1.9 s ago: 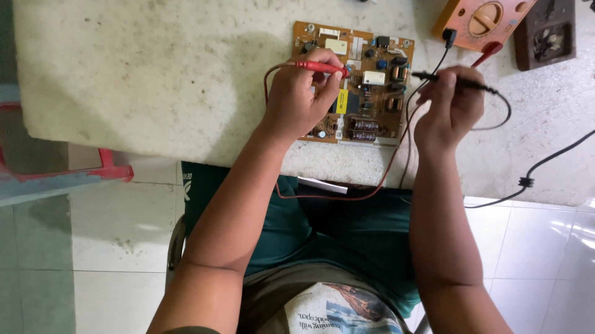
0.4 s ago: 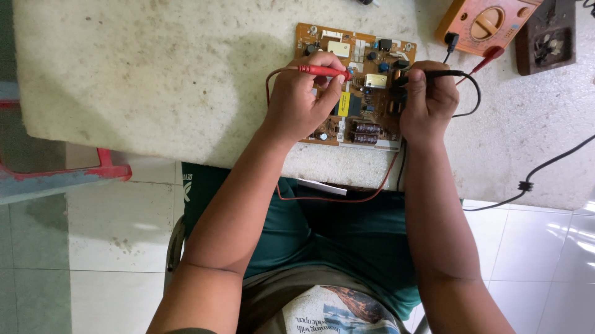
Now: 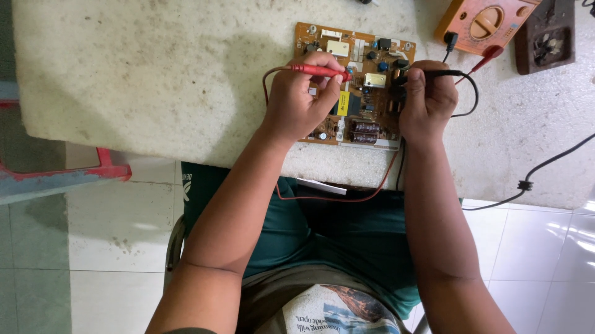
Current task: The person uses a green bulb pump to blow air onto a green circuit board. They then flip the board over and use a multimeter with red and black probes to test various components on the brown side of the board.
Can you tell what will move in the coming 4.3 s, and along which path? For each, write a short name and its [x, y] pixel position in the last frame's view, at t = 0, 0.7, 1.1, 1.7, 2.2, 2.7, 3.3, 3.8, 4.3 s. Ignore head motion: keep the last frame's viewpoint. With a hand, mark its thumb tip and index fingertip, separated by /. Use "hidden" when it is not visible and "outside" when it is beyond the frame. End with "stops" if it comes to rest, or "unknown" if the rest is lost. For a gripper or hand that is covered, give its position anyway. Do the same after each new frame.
black multimeter probe: [426, 75] [426, 75] [427, 74] [434, 74] [419, 92] stops
right hand: [415, 70]/[412, 73] [416, 69]/[413, 74] [416, 70]/[413, 73] [417, 69]/[435, 67] [403, 78]/[415, 87] [403, 81]/[412, 88] stops

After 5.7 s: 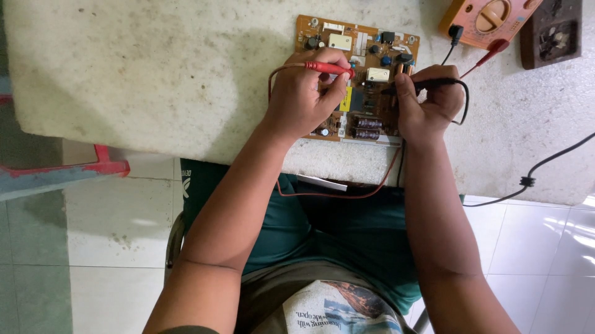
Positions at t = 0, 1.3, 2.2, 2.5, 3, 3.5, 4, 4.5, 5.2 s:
black multimeter probe: [418, 85] [419, 83] [457, 65] [444, 42] [433, 64] [412, 45] [410, 39] [401, 44] [399, 44]
right hand: [400, 73]/[414, 81] [405, 73]/[413, 79] [438, 55]/[450, 63] [430, 38]/[440, 37] [414, 58]/[422, 60] [407, 37]/[414, 42] [410, 34]/[410, 34] [397, 41]/[397, 39] [393, 41]/[396, 40]

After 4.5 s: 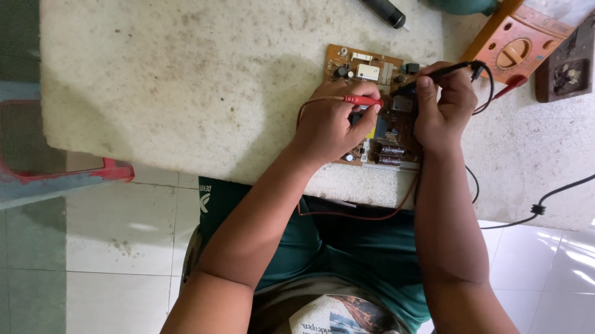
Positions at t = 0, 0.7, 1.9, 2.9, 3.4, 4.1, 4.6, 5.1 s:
black multimeter probe: [428, 78] [427, 78] [426, 79] [425, 79] [426, 79] [418, 86] stops
right hand: [425, 76]/[424, 73] [421, 76]/[422, 74] [421, 77]/[424, 73] [407, 80]/[420, 73] [409, 83]/[413, 78] [403, 87]/[407, 83] [398, 89]/[403, 85] [397, 90]/[404, 85]

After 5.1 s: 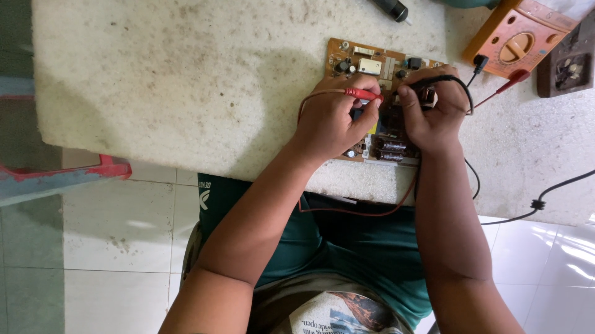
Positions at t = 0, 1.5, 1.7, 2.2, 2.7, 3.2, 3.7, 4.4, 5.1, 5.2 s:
red multimeter probe: [363, 95] [362, 93] [361, 93] [362, 94] [362, 92] [361, 91] [360, 91] [365, 110] [377, 131] [376, 130]
black multimeter probe: [418, 84] [420, 81] [419, 81] [428, 86] [452, 158] [445, 163] [441, 161] stops
left hand: [380, 97]/[380, 91] [378, 97]/[378, 92] [378, 97]/[378, 92] [377, 98]/[377, 93] [378, 97]/[378, 97] [379, 97]/[381, 93] [379, 97]/[380, 94] [387, 112]/[388, 110] [391, 135]/[394, 133] [390, 135]/[393, 132]
right hand: [398, 86]/[406, 80] [399, 83]/[408, 79] [399, 83]/[408, 79] [403, 85]/[411, 83] [437, 144]/[447, 155] [436, 153]/[442, 164] [432, 154]/[437, 161] stops

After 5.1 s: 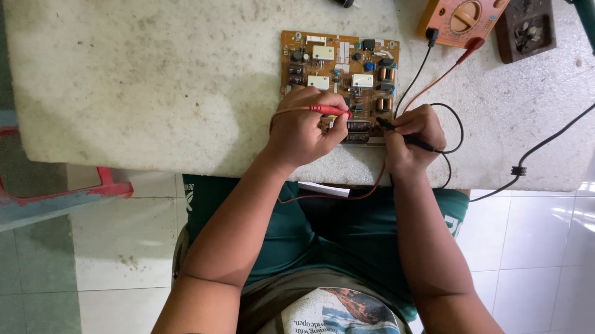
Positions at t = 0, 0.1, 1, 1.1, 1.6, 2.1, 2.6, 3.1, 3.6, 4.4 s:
red multimeter probe: [330, 110] [330, 110] [331, 109] [331, 108] [331, 108] [330, 108] [322, 104] [298, 112] [286, 107] [290, 108]
black multimeter probe: [405, 135] [405, 136] [412, 138] [424, 142] [425, 141] [423, 139] [422, 139] stops
left hand: [344, 113]/[346, 111] [344, 113]/[346, 109] [344, 112]/[346, 110] [344, 112]/[346, 110] [344, 112]/[345, 110] [344, 112]/[346, 110] [341, 107]/[344, 104] [319, 110]/[320, 105] [303, 115]/[305, 117] [308, 115]/[310, 118]
right hand: [395, 131]/[401, 136] [395, 132]/[400, 136] [398, 133]/[411, 138] [410, 138]/[426, 144] [411, 140]/[425, 145] [408, 140]/[422, 141] [407, 139]/[422, 139] stops

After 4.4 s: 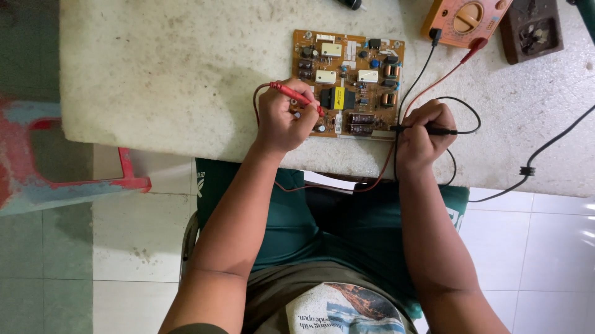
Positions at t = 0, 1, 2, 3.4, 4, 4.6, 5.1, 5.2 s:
red multimeter probe: [297, 96] [298, 97] [298, 97] [296, 94] [252, 82] stops
black multimeter probe: [423, 130] [345, 156] [345, 154] [346, 152] [346, 152] [347, 154] [356, 152] [352, 138]
left hand: [314, 104]/[316, 106] [314, 103]/[314, 107] [315, 102]/[313, 105] [310, 101]/[310, 87] [267, 83]/[263, 80] [269, 83]/[266, 82] stops
right hand: [410, 130]/[422, 131] [338, 147]/[335, 156] [337, 144]/[338, 153] [339, 141]/[342, 149] [339, 144]/[343, 150] [339, 143]/[343, 149] [345, 145]/[352, 149] [347, 138]/[353, 142]

